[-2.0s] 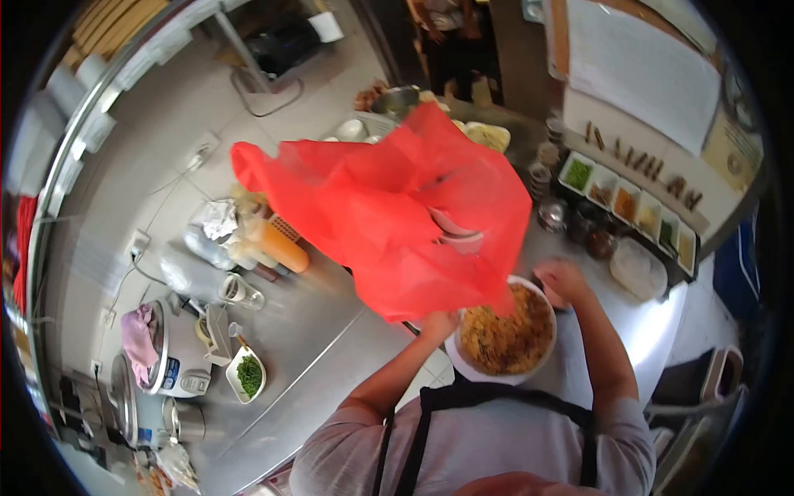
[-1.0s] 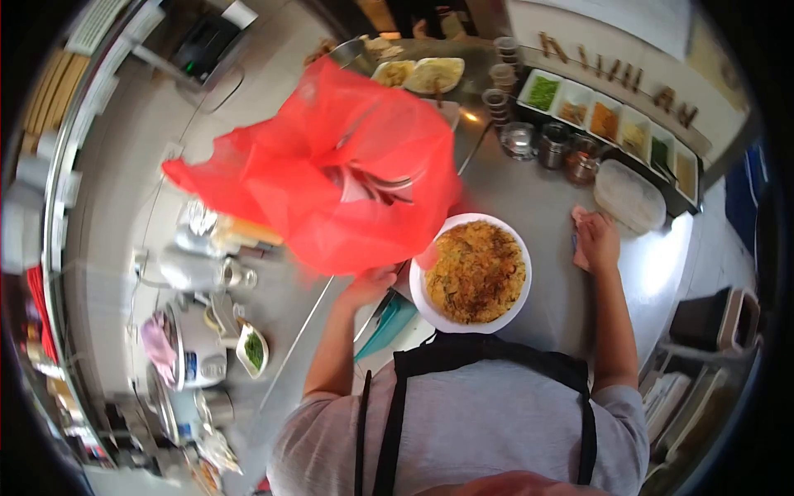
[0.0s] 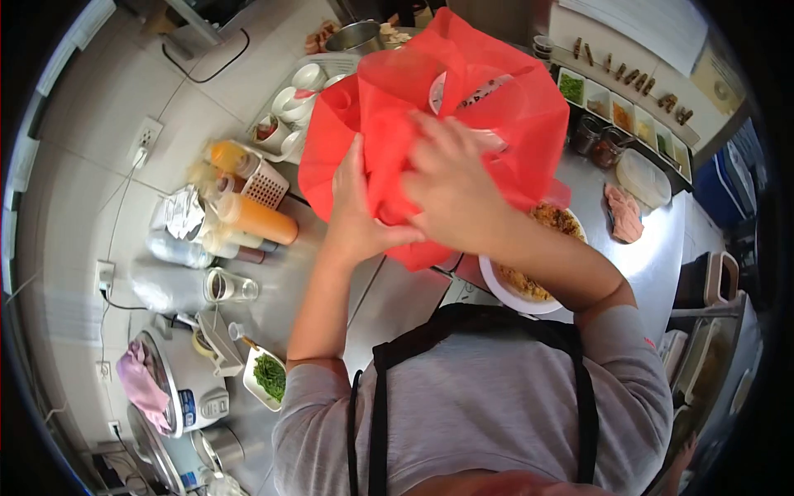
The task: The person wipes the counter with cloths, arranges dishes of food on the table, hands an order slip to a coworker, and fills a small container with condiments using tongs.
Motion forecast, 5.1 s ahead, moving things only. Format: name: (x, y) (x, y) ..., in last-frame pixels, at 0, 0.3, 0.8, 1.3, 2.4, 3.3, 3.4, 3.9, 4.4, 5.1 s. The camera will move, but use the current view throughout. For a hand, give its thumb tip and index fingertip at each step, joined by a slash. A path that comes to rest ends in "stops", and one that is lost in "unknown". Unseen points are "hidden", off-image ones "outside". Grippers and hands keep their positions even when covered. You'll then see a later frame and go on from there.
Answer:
red tote bag: (428, 130) (415, 147) (388, 147) (362, 165) (314, 221) (314, 242) (313, 244) (317, 254) (312, 258) (306, 266)
round plate of fried noodles: (533, 258) (533, 258) (533, 258) (533, 258) (533, 258) (533, 258) (533, 258) (534, 253) (503, 168) (467, 115)
square white dish of fried balls: (481, 102) (481, 102) (481, 102) (481, 102) (481, 102) (399, 139) (392, 142) stops
left hand: (415, 205)/(379, 148) (355, 185)/(332, 157) (284, 170)/(274, 153) (218, 199)/(202, 185) (179, 317)/(166, 307) (191, 344)/(178, 339) (192, 346)/(177, 340) (204, 344)/(193, 343) (215, 354)/(203, 353) (152, 399)/(146, 376)
right hand: (410, 213)/(411, 183) (470, 163)/(472, 122) (512, 138)/(490, 149) (479, 169)/(463, 178) (423, 214)/(424, 208) (416, 152)/(424, 146) (411, 156)/(417, 152) (530, 196)/(525, 196) (548, 163)/(543, 164) (505, 134)/(500, 134)

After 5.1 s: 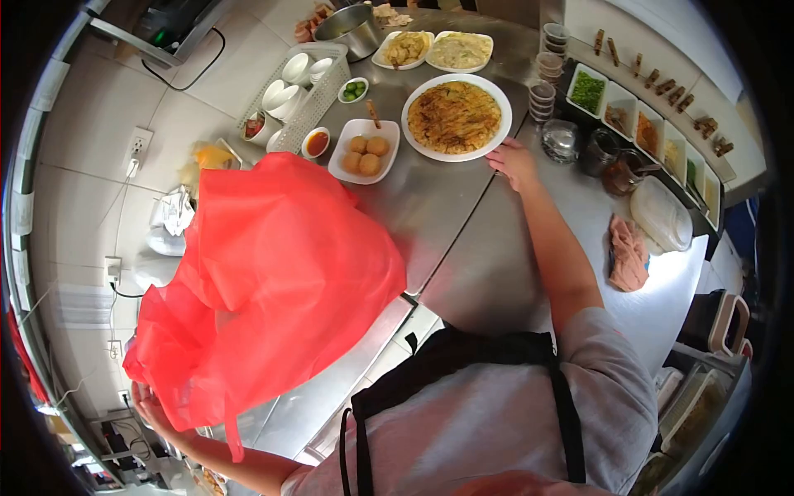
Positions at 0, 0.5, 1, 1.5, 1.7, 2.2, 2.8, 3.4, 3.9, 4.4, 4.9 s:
square white dish of fried balls: (365, 151) (362, 152) (429, 207) hidden hidden hidden (438, 215) stops
small white sauce bowl: (321, 68) (321, 68) (321, 68) (321, 68) (321, 68) (320, 70) (381, 113) (541, 296) stops
clear lidded plastic container: (660, 215) (660, 215) (660, 215) (660, 215) (660, 215) (660, 215) (660, 215) (669, 222) (658, 238) (657, 245) (663, 246)
left hand: (138, 400)/(137, 379) (111, 331)/(117, 314) (112, 281)/(119, 270) (176, 242)/(183, 237) (183, 262)/(193, 253) (199, 303)/(209, 293) (254, 302)/(275, 285) (521, 273)/(553, 287) (527, 278)/(555, 288) stops
right hand: (497, 144)/(494, 141) (382, 165)/(392, 158) (461, 217)/(458, 203) (445, 145)/(454, 151) (289, 132)/(296, 127) (309, 86)/(315, 80) (391, 123)/(385, 107) (634, 215)/(649, 203) (628, 232)/(652, 216) (668, 230)/(673, 230) (703, 197)/(703, 196)

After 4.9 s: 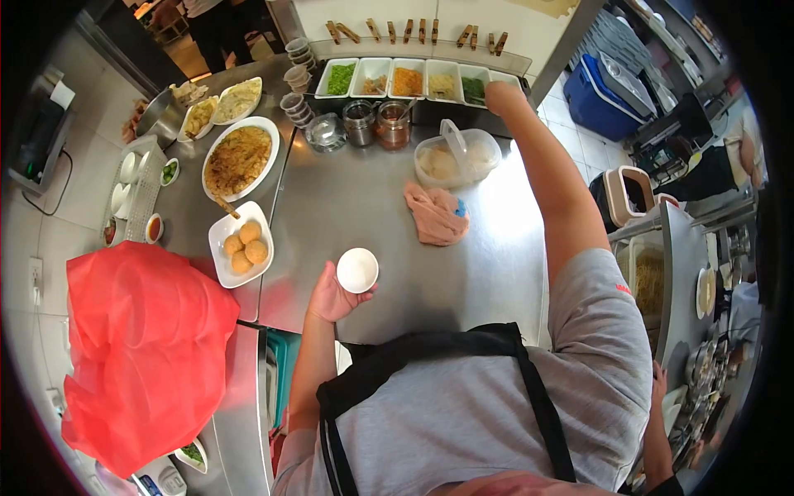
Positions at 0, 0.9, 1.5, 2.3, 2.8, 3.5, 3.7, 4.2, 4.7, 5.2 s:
small white sauce bowl: (357, 270) (357, 271) (390, 211) (390, 186) (405, 178) (394, 182) (392, 182) (420, 163) (419, 160) (411, 158)
metal tongs: (481, 99) (446, 170) (452, 153) (439, 170) (459, 148) (440, 174) (451, 170) (445, 165) (451, 137) (452, 138)
left hand: (326, 258)/(362, 255) (328, 259)/(363, 258) (362, 194)/(397, 198) (361, 173)/(395, 174) (378, 163)/(411, 167) (365, 168)/(400, 168) (365, 169)/(399, 170) (390, 148)/(426, 150) (386, 146)/(421, 145) (379, 143)/(415, 141)
right hand: (490, 97)/(493, 97) (461, 152)/(465, 150) (480, 150)/(480, 151) (453, 172)/(456, 173) (488, 156)/(490, 156) (458, 172)/(460, 175) (472, 171)/(474, 172) (475, 170)/(478, 165) (481, 148)/(492, 148) (486, 144)/(490, 144)

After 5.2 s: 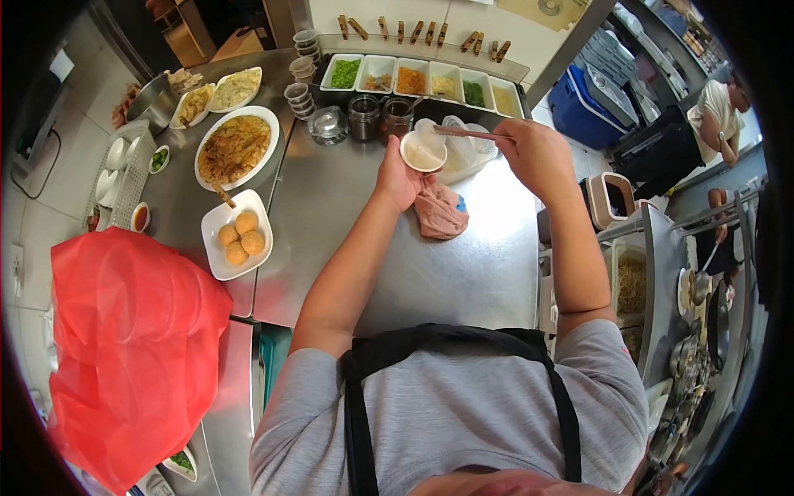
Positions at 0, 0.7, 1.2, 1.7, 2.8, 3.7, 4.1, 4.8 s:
small white sauce bowl: (423, 151) (420, 155) (371, 153) (166, 154) (147, 187) stops
metal tongs: (469, 133) (459, 155) (484, 93) (485, 100) stops
left hand: (391, 136)/(425, 135) (385, 141)/(424, 141) (343, 149)/(371, 141) (160, 159)/(165, 149) (142, 148)/(145, 150) (181, 213)/(177, 208) (245, 267)/(267, 273) (251, 265)/(267, 270)
right hand: (501, 139)/(503, 140) (492, 158)/(496, 152) (494, 97)/(498, 98) (510, 117)/(503, 94) (438, 199)/(435, 182) (410, 154)/(430, 125) (398, 157)/(407, 134) (280, 150)/(282, 147)

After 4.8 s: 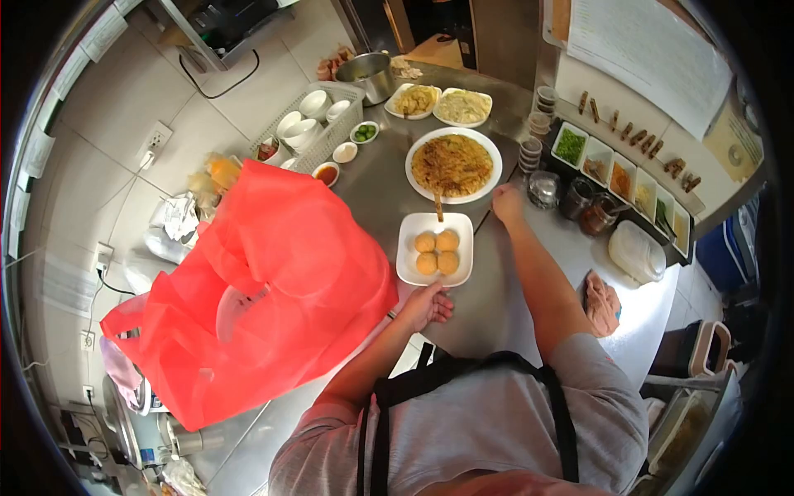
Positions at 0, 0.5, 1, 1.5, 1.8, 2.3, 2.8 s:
square white dish of fried balls: (434, 249) (436, 251) (436, 250) (458, 230) stops
left hand: (438, 281)/(446, 290) (440, 283)/(449, 293) (442, 282)/(451, 290) (478, 270)/(463, 290) outside outside outside
right hand: (496, 189)/(497, 187) (464, 179)/(461, 174) (479, 211)/(475, 206) (532, 249)/(529, 248) (538, 254)/(536, 254) stops

